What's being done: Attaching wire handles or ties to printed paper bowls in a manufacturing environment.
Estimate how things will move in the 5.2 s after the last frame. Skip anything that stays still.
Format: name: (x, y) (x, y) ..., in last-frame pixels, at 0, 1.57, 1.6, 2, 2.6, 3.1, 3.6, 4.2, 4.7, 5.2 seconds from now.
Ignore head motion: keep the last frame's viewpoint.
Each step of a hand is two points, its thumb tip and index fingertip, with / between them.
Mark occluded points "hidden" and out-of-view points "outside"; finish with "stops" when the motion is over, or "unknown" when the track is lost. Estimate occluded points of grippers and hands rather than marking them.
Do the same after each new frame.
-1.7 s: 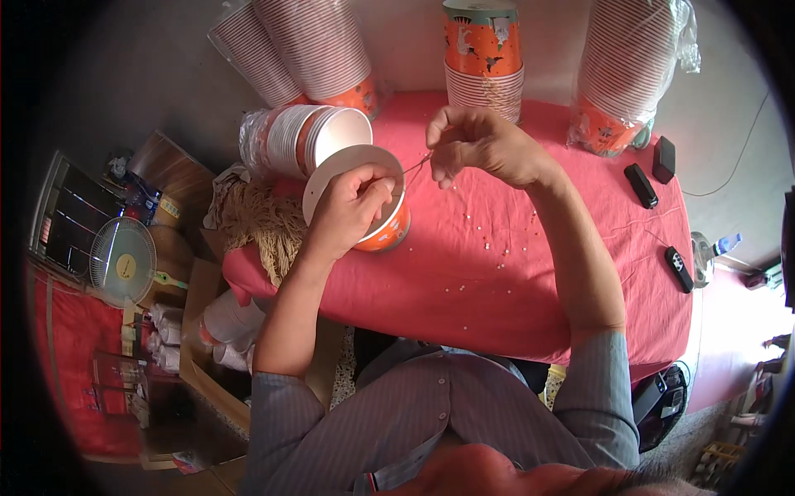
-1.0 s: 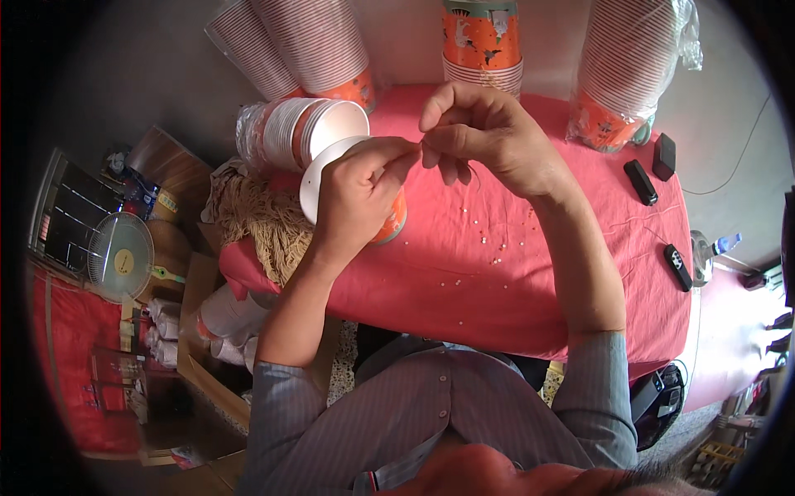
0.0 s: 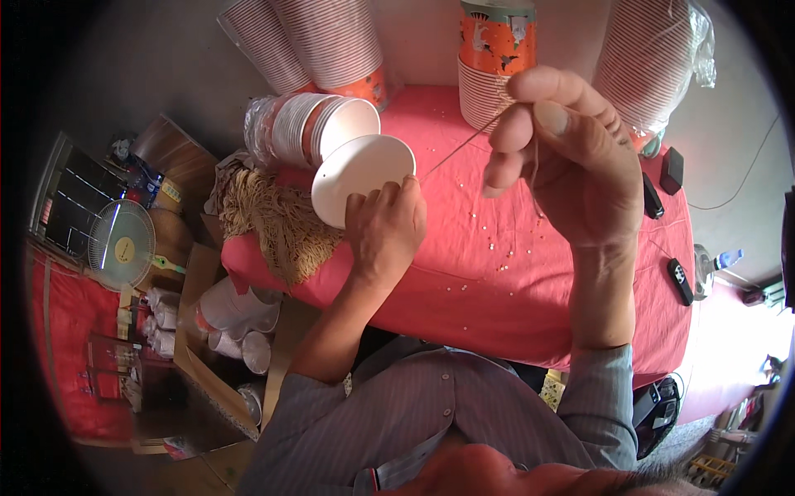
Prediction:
orange printed paper bowl: (365, 186) (420, 207) (419, 208) (420, 195) (423, 207) (432, 210) (440, 212) (442, 212) (406, 212) (461, 213)
tan string handle: (487, 126) (413, 170) (412, 170) (399, 172) (388, 189) (384, 188) (387, 190) (381, 197) (365, 189) (386, 197)
left hand: (414, 190)/(410, 181) (350, 203)/(342, 197) (354, 201)/(347, 195) (366, 194)/(360, 199) (364, 212)/(356, 223) (371, 214)/(363, 225) (361, 208)/(371, 178) (364, 206)/(365, 196) (340, 188)/(345, 183) (374, 200)/(378, 189)
right hand: (570, 104)/(508, 61) (427, 175)/(434, 174) (425, 177)/(432, 175) (408, 180)/(412, 176) (388, 196)/(388, 194) (389, 196)/(386, 195) (391, 199)/(386, 196) (393, 202)/(388, 197) (395, 197)/(389, 180) (395, 208)/(387, 196)

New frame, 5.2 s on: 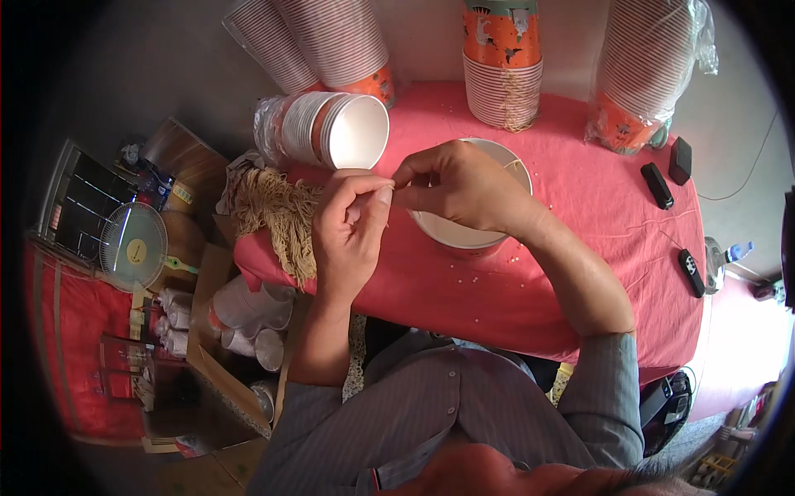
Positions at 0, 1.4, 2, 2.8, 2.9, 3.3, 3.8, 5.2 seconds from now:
tan string handle: (395, 188) (419, 188) (417, 172) (406, 187) (405, 188) (406, 176) (404, 187) (415, 191)
left hand: (384, 192)/(387, 181) (405, 186)/(412, 193) (401, 182)/(410, 186) (409, 189)/(417, 187) (407, 190)/(414, 189) (403, 185)/(411, 191) (396, 180)/(407, 192) (407, 195)/(410, 204)
right hand: (404, 199)/(396, 189) (426, 160)/(426, 149) (434, 168)/(430, 163) (414, 192)/(409, 184) (412, 183)/(406, 179) (417, 178)/(413, 169) (422, 189)/(416, 181) (420, 184)/(418, 184)

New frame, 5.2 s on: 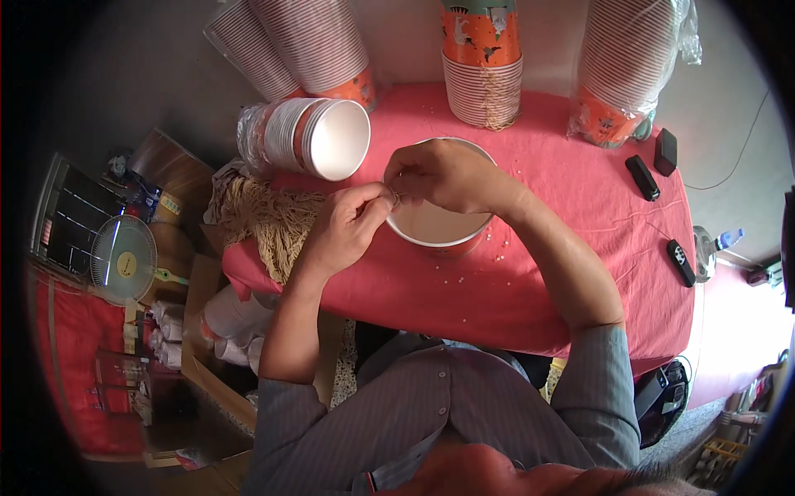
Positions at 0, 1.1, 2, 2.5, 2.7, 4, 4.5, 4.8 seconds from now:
tan string handle: (396, 195) (395, 195) (396, 190) (398, 186) (416, 176) (385, 194) (391, 196) (384, 202)
left hand: (389, 199)/(392, 207) (381, 197)/(391, 203) (369, 196)/(386, 187) (378, 194)/(378, 172) (415, 182)/(411, 168) (375, 200)/(379, 192) (380, 205)/(384, 195) (380, 204)/(385, 201)
right hand: (401, 187)/(399, 188) (406, 190)/(404, 193) (419, 193)/(414, 191) (427, 168)/(410, 161) (425, 169)/(415, 166) (396, 202)/(393, 190) (393, 184)/(393, 184) (387, 188)/(387, 195)

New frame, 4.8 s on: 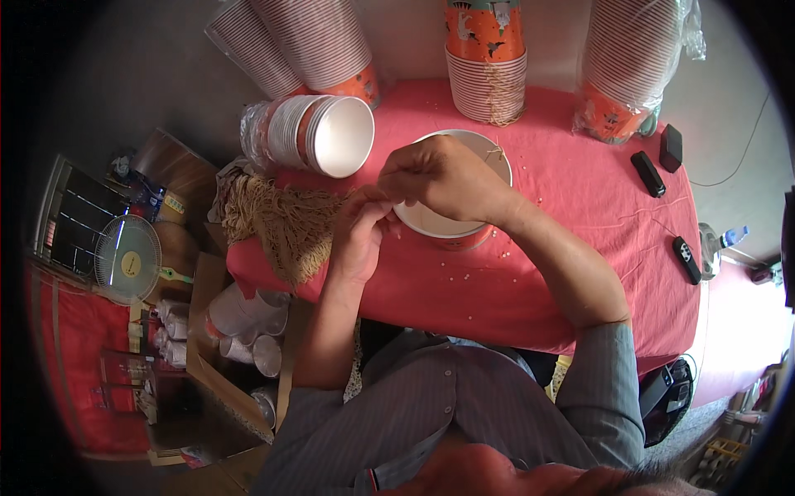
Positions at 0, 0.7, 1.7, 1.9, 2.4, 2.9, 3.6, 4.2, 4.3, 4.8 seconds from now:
orange printed paper bowl: (453, 192) (451, 188) (380, 196) (388, 191) outside (485, 15) (486, 22) stops
left hand: (385, 200)/(390, 197) (407, 221)/(404, 202) (326, 167)/(326, 164) (334, 170)/(342, 165) (382, 241)/(381, 235) (382, 244)/(380, 233) (382, 244)/(382, 232) (298, 171)/(295, 164) (309, 158)/(302, 151) (321, 155)/(311, 146)
right hand: (392, 184)/(392, 191) (412, 199)/(409, 201) (422, 210)/(406, 140) (428, 168)/(409, 133) outside outside outside (371, 127)/(373, 125) (347, 167)/(345, 164) (338, 174)/(346, 173)

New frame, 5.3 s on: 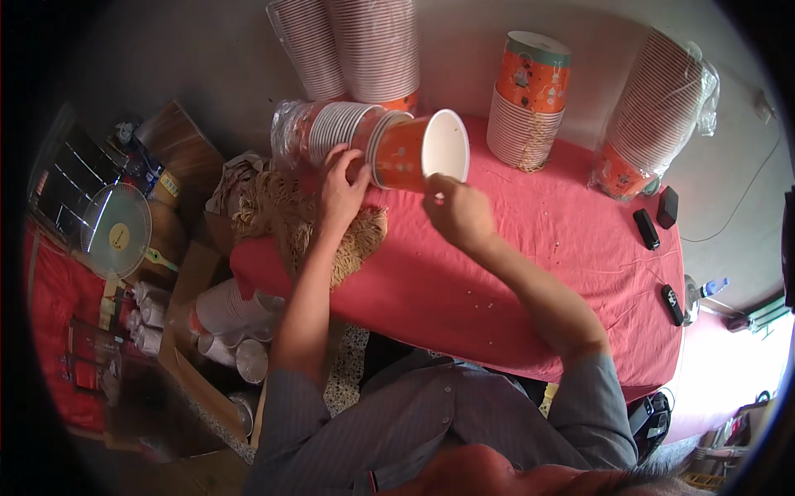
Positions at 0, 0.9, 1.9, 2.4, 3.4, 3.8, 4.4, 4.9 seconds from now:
orange printed paper bowl: (425, 153) (461, 186) (468, 184) (468, 184) (470, 188) (467, 198) (461, 195) (447, 178)
tan string handle: hidden hidden (370, 208) (409, 236) (515, 271) (511, 271) (511, 270) (488, 274)
left hand: (366, 166)/(356, 155) (338, 218)/(339, 213) (364, 218)/(365, 219) (413, 243)/(416, 237) (454, 208)/(452, 203) (450, 209)/(450, 204) (444, 213)/(448, 205) (432, 194)/(436, 176)
right hand: (429, 194)/(434, 194) (493, 211)/(487, 208) (421, 257)/(409, 250) (425, 231)/(414, 234) (513, 163)/(509, 155) (483, 178)/(478, 174) (481, 182)/(474, 175) (462, 225)/(454, 208)

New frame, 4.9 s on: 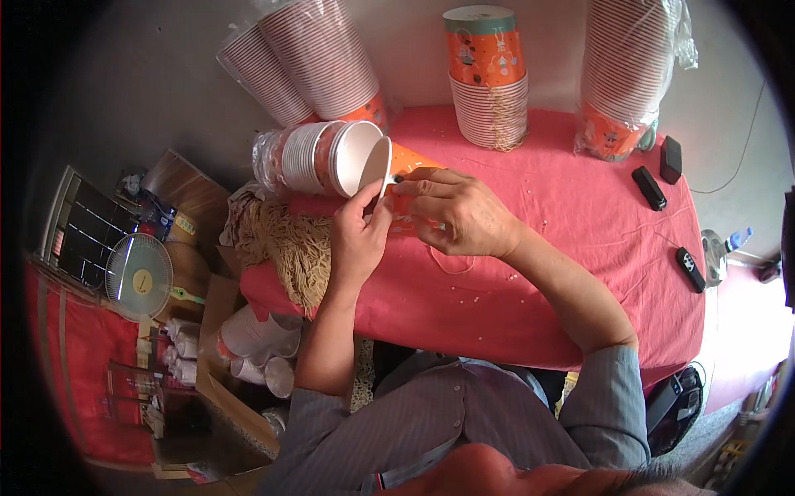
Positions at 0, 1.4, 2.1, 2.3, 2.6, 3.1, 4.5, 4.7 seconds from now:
orange printed paper bowl: (400, 180) (392, 182) (393, 182) (393, 182) (393, 182) (391, 185) (385, 182) (383, 183)
tan string handle: (457, 270) (469, 257) (469, 258) (469, 258) (469, 259) (470, 258) (455, 268) (435, 259)
left hand: (388, 199)/(392, 179) (397, 201)/(392, 196) (406, 204)/(401, 196) (408, 205)/(402, 197) (411, 205)/(405, 197) (412, 191)/(417, 181) (427, 247)/(424, 238) (409, 220)/(412, 215)
right hand: (422, 224)/(408, 209) (435, 192)/(431, 189) (438, 199)/(437, 198) (438, 199)/(437, 197) (438, 197)/(437, 194) (440, 196)/(434, 190) (421, 220)/(426, 230) (423, 225)/(429, 229)

